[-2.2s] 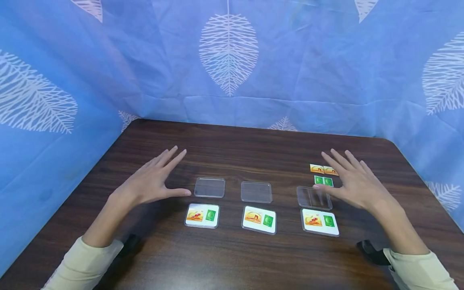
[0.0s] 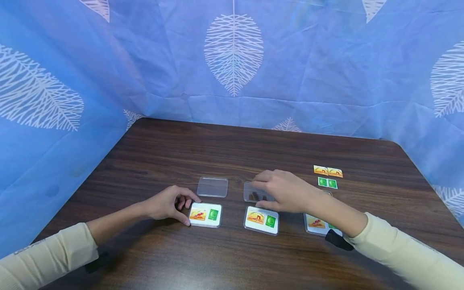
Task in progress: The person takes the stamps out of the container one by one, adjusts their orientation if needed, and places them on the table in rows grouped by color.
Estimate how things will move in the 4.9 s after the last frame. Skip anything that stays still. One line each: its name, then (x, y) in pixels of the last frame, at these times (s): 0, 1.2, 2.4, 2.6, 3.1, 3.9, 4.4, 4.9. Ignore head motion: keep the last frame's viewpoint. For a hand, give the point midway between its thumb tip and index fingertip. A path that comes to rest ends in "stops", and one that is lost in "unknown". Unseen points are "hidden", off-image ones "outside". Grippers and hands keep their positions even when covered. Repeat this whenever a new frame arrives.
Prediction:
right hand: (258, 195) (226, 205) (211, 214) stops

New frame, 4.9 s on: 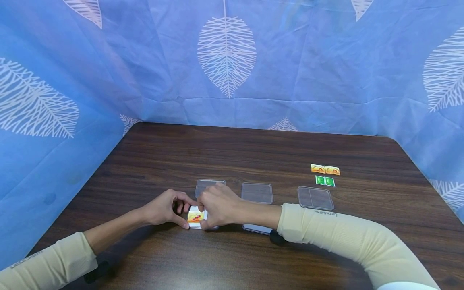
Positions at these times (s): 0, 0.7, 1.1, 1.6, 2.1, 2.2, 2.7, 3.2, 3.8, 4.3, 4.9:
orange and yellow stamp: (196, 217) (198, 216) (198, 215) (201, 214) (204, 212) (205, 211) (213, 207) (218, 205) (218, 203) (227, 197) (252, 185)
right hand: (209, 219) (208, 216) (210, 216) (213, 215) (216, 214) (218, 214) (227, 208) (232, 206) (231, 204) (240, 198) (265, 188)

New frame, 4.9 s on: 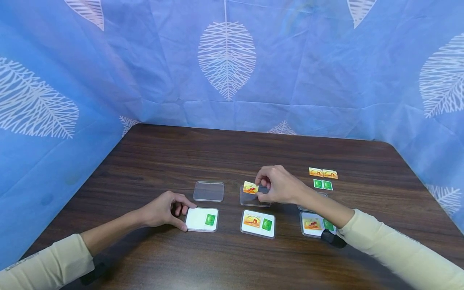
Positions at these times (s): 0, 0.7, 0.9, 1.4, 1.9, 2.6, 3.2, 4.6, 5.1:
orange and yellow stamp: (251, 188) (283, 179) (295, 177) (318, 175) (330, 173) (345, 177) stops
right hand: (264, 190) (296, 183) (308, 180) (331, 178) (342, 176) (356, 178) (356, 178) (285, 183) (247, 199)

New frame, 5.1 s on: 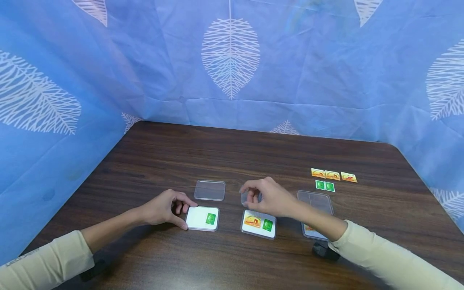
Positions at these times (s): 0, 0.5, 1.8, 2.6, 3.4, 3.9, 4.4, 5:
green stamp: (210, 218) (210, 218) (211, 218) (213, 216) (242, 196) (267, 185) (286, 182) (305, 180)
right hand: (249, 198) (224, 212) (216, 221) (217, 218) (249, 194) (272, 185) (293, 183) (312, 181)

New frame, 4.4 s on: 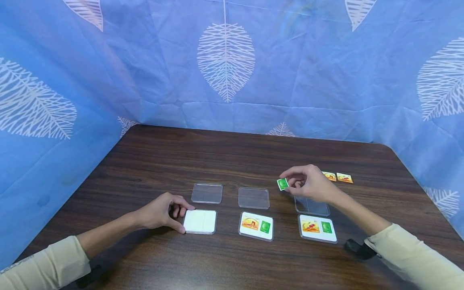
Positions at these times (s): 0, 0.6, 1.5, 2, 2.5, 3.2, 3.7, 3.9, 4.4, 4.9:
green stamp: (283, 184) (301, 181) (334, 187) stops
left hand: (195, 220) (194, 220) (194, 220) (194, 220) (194, 220) (194, 220) (210, 208) (228, 213) (246, 219) (250, 221)
right hand: (290, 184) (308, 182) (343, 186) (343, 187) (343, 189) (343, 187) (335, 180) (323, 183) (287, 201) (272, 207)

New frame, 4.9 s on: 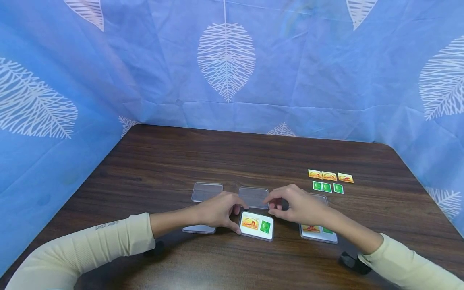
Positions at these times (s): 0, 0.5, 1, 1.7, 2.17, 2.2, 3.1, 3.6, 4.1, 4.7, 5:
right hand: (272, 207) (267, 214) (257, 220) (261, 222) (261, 223) (261, 223) (257, 222) (259, 221) stops

